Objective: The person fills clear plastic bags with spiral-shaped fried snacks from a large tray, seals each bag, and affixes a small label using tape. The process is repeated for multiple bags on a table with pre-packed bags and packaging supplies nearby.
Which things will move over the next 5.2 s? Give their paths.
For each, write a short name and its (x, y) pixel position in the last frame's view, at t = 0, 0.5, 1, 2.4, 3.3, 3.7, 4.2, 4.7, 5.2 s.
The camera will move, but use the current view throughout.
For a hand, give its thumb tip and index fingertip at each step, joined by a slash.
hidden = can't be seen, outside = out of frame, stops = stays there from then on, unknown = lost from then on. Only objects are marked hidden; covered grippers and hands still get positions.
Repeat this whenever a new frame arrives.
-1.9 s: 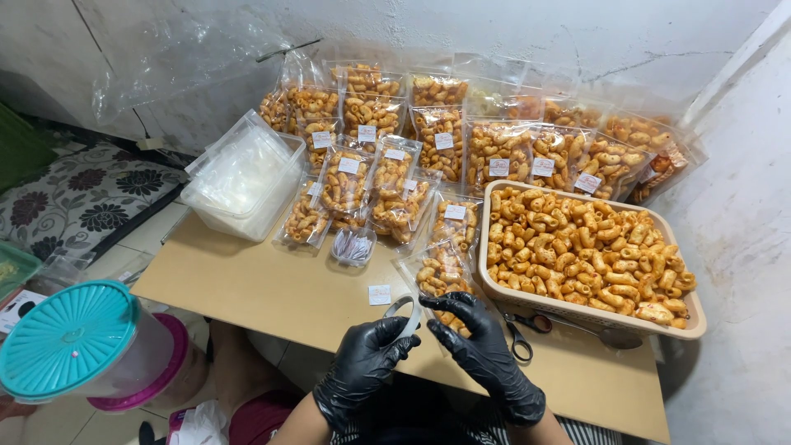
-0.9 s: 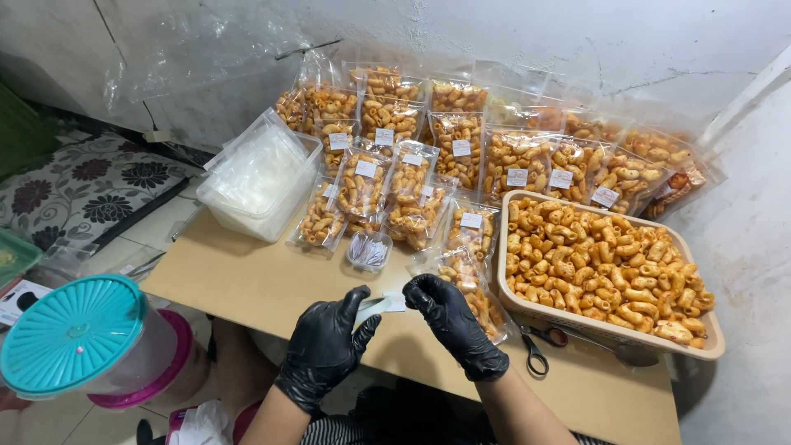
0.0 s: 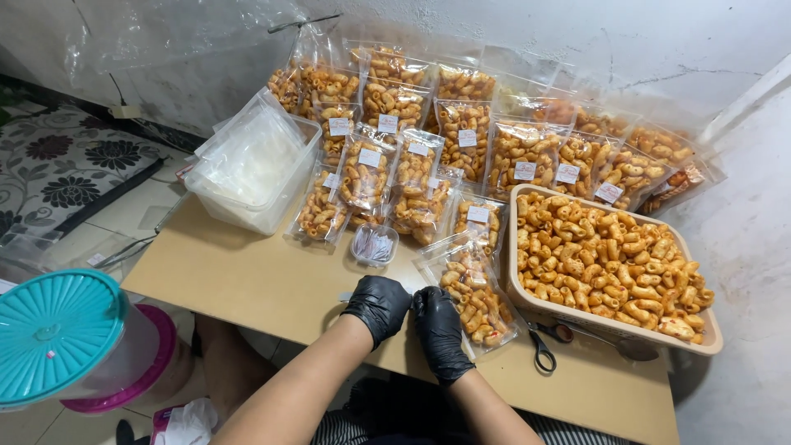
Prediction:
roll of clear tape: (353, 300) (359, 301) (362, 299) (335, 300) hidden hidden hidden hidden hidden
black-handled scissors: (543, 339) (543, 339) (543, 339) (543, 339) (543, 339) (543, 339) (542, 343) (467, 362) (431, 335)
left hand: (390, 307)/(390, 311) (395, 306)/(396, 312) (399, 302)/(400, 307) (371, 309)/(387, 303) (379, 306)/(379, 281) (383, 305)/(380, 284) (378, 304)/(372, 284) (382, 299)/(374, 289) (384, 298)/(377, 285)
right hand: (419, 296)/(422, 302) (421, 296)/(421, 301) (446, 303)/(443, 283) (413, 319)/(425, 285) (418, 327)/(424, 283) (439, 322)/(441, 282) (553, 361)/(554, 336) (467, 374)/(455, 383) (406, 358)/(411, 345)

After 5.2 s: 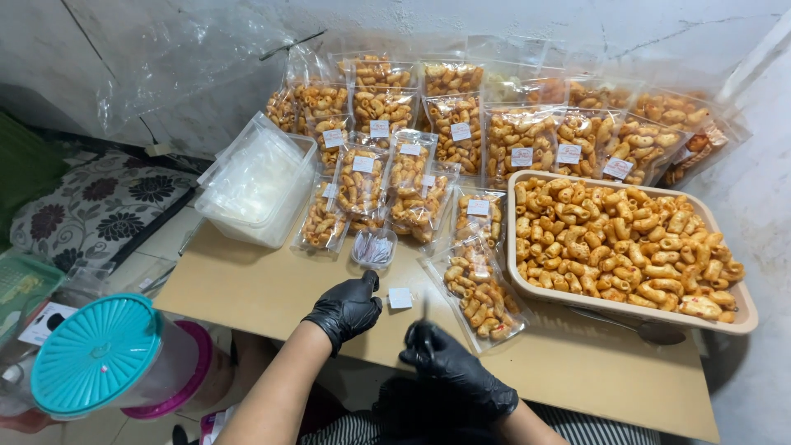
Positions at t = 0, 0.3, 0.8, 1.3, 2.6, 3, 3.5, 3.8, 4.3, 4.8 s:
roll of clear tape: hidden hidden hidden hidden hidden hidden hidden hidden (296, 284) (292, 268)
black-handled scissors: (426, 331) (400, 320) (412, 302) (379, 339) (371, 327) stops
left hand: (379, 299)/(374, 286) (375, 304)/(369, 290) (358, 314)/(360, 289) (350, 313)/(360, 292) (345, 311)/(355, 287) (347, 314)/(353, 295) (346, 311)/(351, 292) (344, 308)/(349, 286) (318, 297)/(313, 259) (309, 289)/(320, 253)
right hand: (399, 356)/(406, 343) (398, 330)/(399, 305) (394, 322)/(396, 304) (369, 345)/(366, 366) (353, 325)/(366, 356) (352, 325)/(370, 357) (352, 326)/(365, 356) (349, 331)/(370, 354) stops

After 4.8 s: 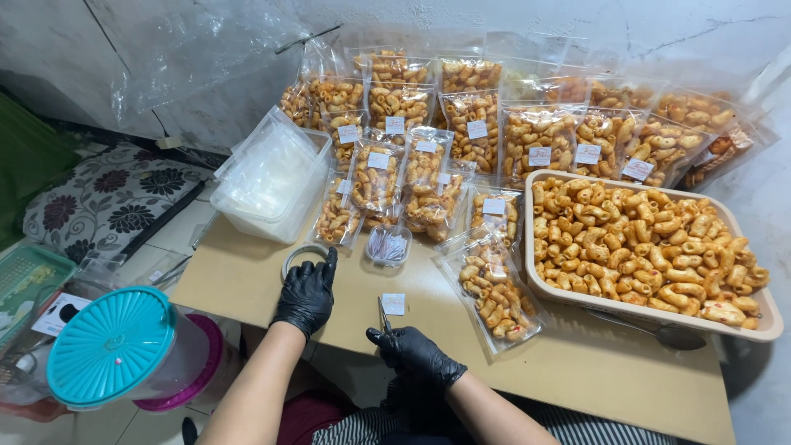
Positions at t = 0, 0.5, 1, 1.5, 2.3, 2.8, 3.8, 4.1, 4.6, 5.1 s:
black-handled scissors: (388, 330) (385, 339) (382, 370) (589, 347) (616, 340) stops
small white paper label: (393, 304) (380, 314) (398, 325) (440, 326) (521, 338) (525, 331) (474, 295) stops
clear bag of fried snacks: (494, 294) (494, 294) (494, 294) (494, 294) (494, 294) (490, 296) (470, 311) stops
left hand: (321, 286)/(334, 250) (373, 289)/(350, 286) (382, 321)/(374, 307) (419, 324)/(410, 304) (498, 329)/(481, 309) (462, 295)/(447, 283) (465, 294)/(432, 288) (465, 295)/(436, 287) (473, 292)/(442, 286) (465, 295)/(435, 285)
right hand: (367, 329)/(386, 354) (362, 349)/(391, 365) (366, 401)/(392, 390) (589, 367)/(608, 344) (515, 343)/(527, 324) (528, 340)/(538, 325) (478, 297)/(492, 294) (485, 298)/(501, 292) (473, 322)/(474, 292) (483, 309)/(487, 280)

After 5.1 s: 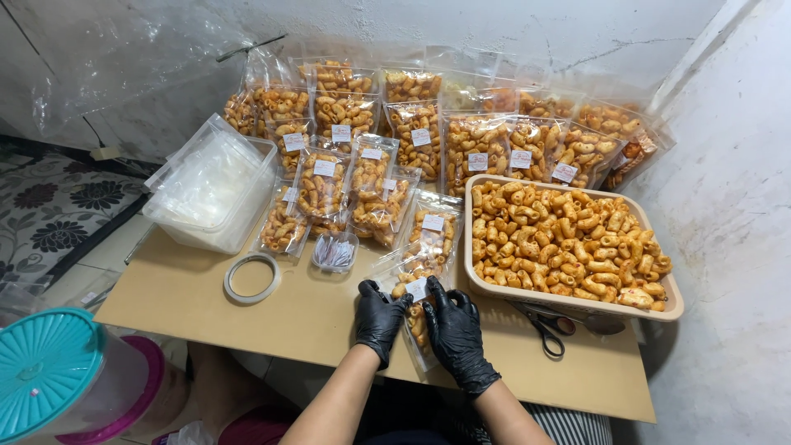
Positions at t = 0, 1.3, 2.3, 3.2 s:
small white paper label: (418, 289) (410, 286) (404, 300) (401, 297)
clear bag of fried snacks: (418, 307) (412, 308) (406, 322) (405, 321)
left hand: (410, 295)/(382, 286) (413, 319)/(400, 296) (405, 300)/(411, 286) (401, 296)/(414, 285)
right hand: (428, 306)/(430, 278) (444, 314)/(448, 294) (428, 318)/(425, 287) (432, 314)/(423, 289)

